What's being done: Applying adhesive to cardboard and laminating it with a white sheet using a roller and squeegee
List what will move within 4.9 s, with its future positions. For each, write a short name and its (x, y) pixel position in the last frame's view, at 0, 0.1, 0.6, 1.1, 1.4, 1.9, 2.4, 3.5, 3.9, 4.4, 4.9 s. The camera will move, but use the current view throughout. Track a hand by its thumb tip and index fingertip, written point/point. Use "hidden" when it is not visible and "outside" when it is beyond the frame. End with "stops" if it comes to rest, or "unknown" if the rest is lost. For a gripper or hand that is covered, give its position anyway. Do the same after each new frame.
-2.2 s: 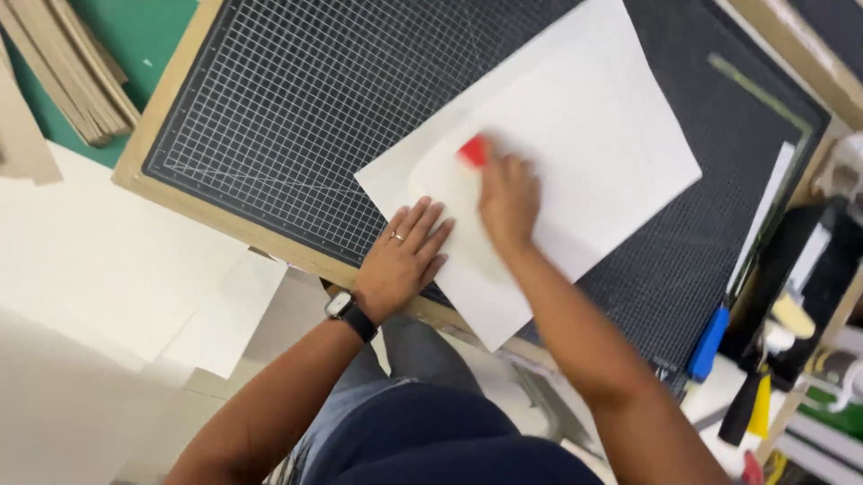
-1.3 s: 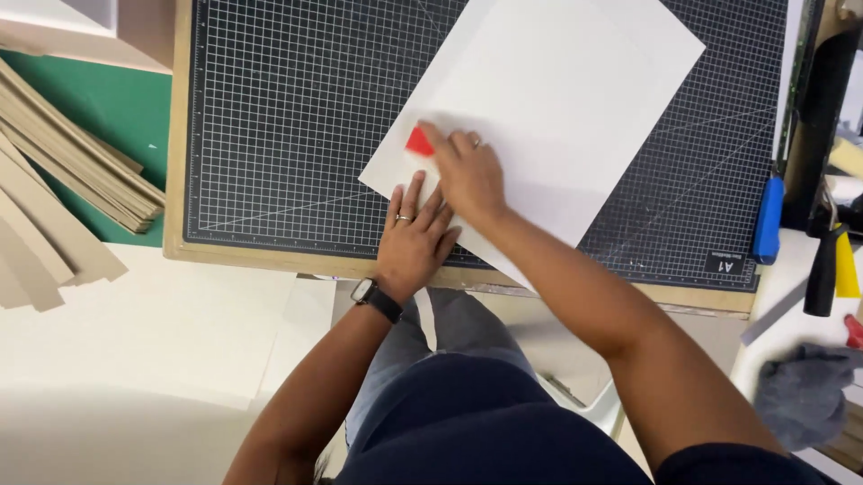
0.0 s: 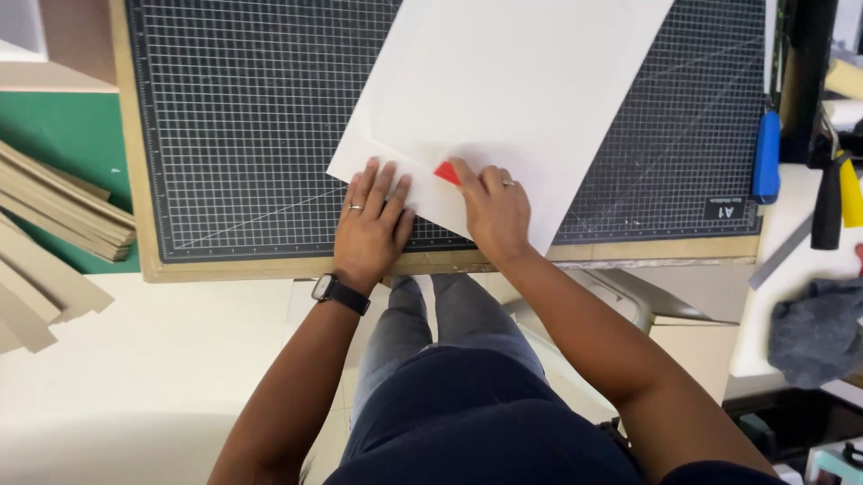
red squeegee: (449, 172) (473, 182) (553, 225) (545, 151) (554, 31) outside (617, 92) (458, 12) (376, 26) (397, 41) (353, 41)
white sheet laminated on cardboard: (502, 88) (502, 88) (502, 88) (502, 88) (502, 88) (498, 73) (475, 117) (464, 129) stops
left hand: (413, 207)/(410, 178) (413, 207)/(411, 178) (415, 208)/(415, 179) (508, 145)/(498, 97) (514, 140)/(488, 90) (498, 135)/(447, 101) (475, 91)/(429, 49) (499, 90)/(472, 50) (498, 91)/(471, 58) (500, 96)/(485, 61) (506, 106)/(488, 65)
right hand: (460, 186)/(453, 161) (484, 198)/(478, 174) (566, 237)/(563, 216) (553, 171)/(554, 143) (569, 51)/(562, 26) (573, 4)/outside (606, 122)/(610, 77) (481, 15)/outside (401, 32)/(374, 3) (405, 35)/(383, 28) (368, 40)/(337, 30)

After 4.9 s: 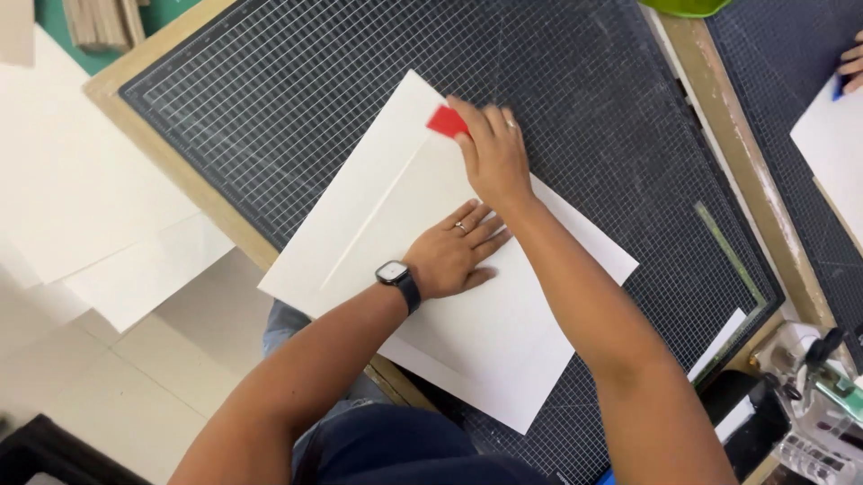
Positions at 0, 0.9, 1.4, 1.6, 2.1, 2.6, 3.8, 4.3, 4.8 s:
red squeegee: (448, 123) (323, 259) (321, 277) (408, 175) (364, 209) (345, 222) (497, 87) (499, 72) (509, 68)
white sheet laminated on cardboard: (453, 253) (453, 253) (453, 253) (453, 253) (477, 225) (472, 232) stops
left hand: (496, 268)/(511, 231) (498, 306)/(508, 258) (505, 299)/(511, 252) (505, 299)/(487, 278) (505, 276)/(531, 240) (515, 287)/(531, 245) stops
right hand: (457, 133)/(446, 105) (352, 264)/(334, 241) (347, 268)/(328, 251) (413, 196)/(411, 164) (390, 205)/(384, 185) (368, 234)/(358, 209) (505, 112)/(505, 82) (511, 103)/(513, 72) (511, 94)/(519, 62)

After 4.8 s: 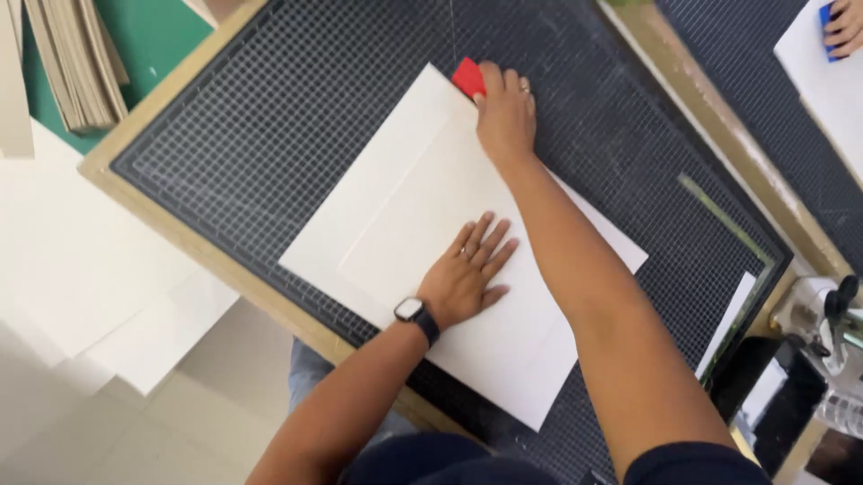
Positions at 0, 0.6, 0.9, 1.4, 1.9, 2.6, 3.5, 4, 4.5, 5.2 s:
red squeegee: (468, 78) (433, 123) (426, 114) (410, 152) (358, 228) (400, 225) (373, 218) (350, 243) (525, 350) (389, 264)
left hand: (511, 286)/(517, 238) (499, 251)/(492, 199) (492, 244)/(487, 191) (490, 246)/(487, 193) (489, 242)/(478, 206) (418, 319)/(421, 274) (350, 358)/(372, 312) (337, 361)/(360, 321) (403, 225)/(448, 237) (428, 230)/(438, 232)
right hand: (475, 102)/(476, 71) (451, 116)/(440, 108) (444, 103)/(431, 102) (423, 143)/(413, 143) (371, 211)/(365, 213) (425, 222)/(418, 202) (382, 241)/(379, 213) (358, 265)/(358, 236) (512, 360)/(544, 350) (376, 282)/(396, 260)

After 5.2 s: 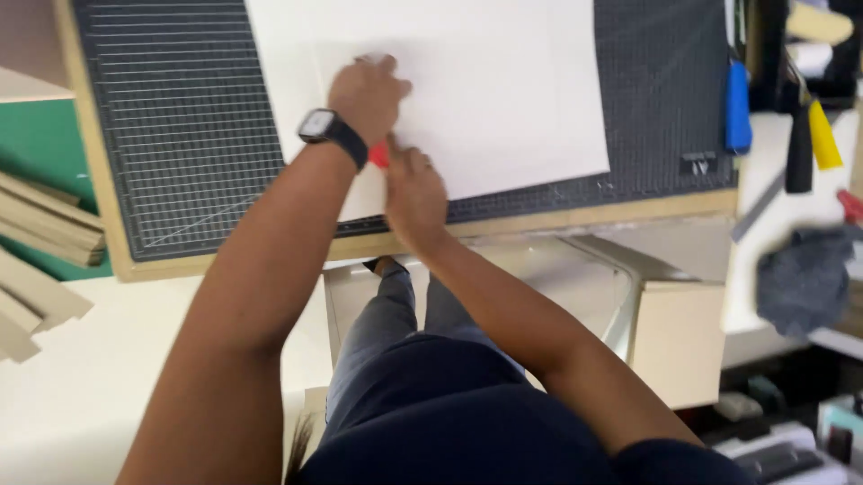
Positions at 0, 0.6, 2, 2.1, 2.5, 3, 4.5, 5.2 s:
red squeegee: (379, 154) (581, 137) (508, 178) (535, 174) (601, 132) (570, 129) (520, 8) (498, 102)
left hand: (386, 103)/(396, 98) (368, 108)/(398, 94) (498, 138)/(513, 85) (497, 137)/(513, 83) (517, 123)/(514, 78) (536, 106)/(528, 46) (528, 100)/(516, 45) (459, 179)/(453, 132)
right hand: (384, 177)/(380, 145) (578, 149)/(604, 120) (544, 179)/(519, 168) (566, 181)/(540, 166) (599, 143)/(622, 118) (565, 141)/(590, 117) (534, 2)/outside (528, 102)/(515, 88)

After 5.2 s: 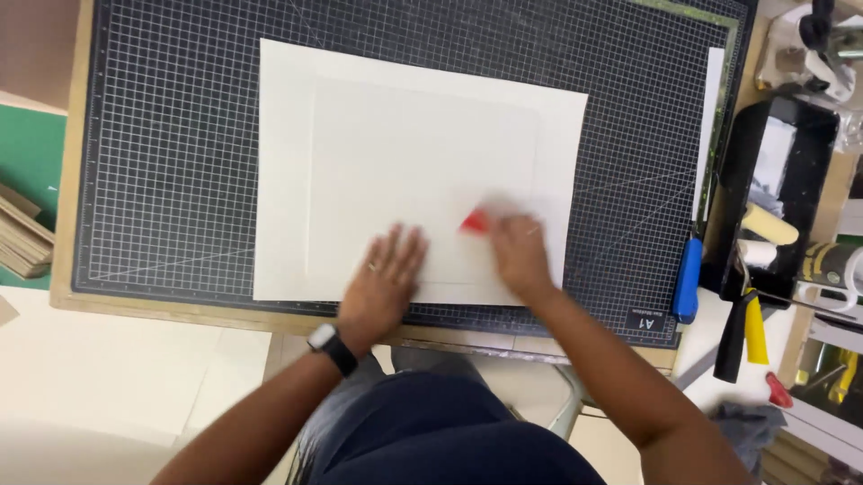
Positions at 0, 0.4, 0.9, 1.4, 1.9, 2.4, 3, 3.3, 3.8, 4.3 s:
red squeegee: (476, 222) (432, 128) (425, 195) (384, 265) (339, 237) (293, 207) (448, 212) (348, 217) (622, 277) (626, 327)
left hand: (418, 287)/(423, 244) (414, 334)/(419, 291) (409, 336)/(418, 292) (402, 335)/(417, 296) (395, 346)/(408, 309) (392, 345)/(408, 310) (386, 349)/(407, 317) (392, 358)/(396, 328) (392, 360)/(410, 321) (369, 393)/(339, 361)
right hand: (502, 230)/(493, 215) (458, 156)/(446, 131) (450, 195)/(440, 172) (411, 256)/(406, 242) (370, 236)/(354, 217) (334, 200)/(316, 188) (460, 224)/(462, 195) (382, 228)/(384, 201) (604, 275)/(644, 265) (433, 284)/(448, 247)

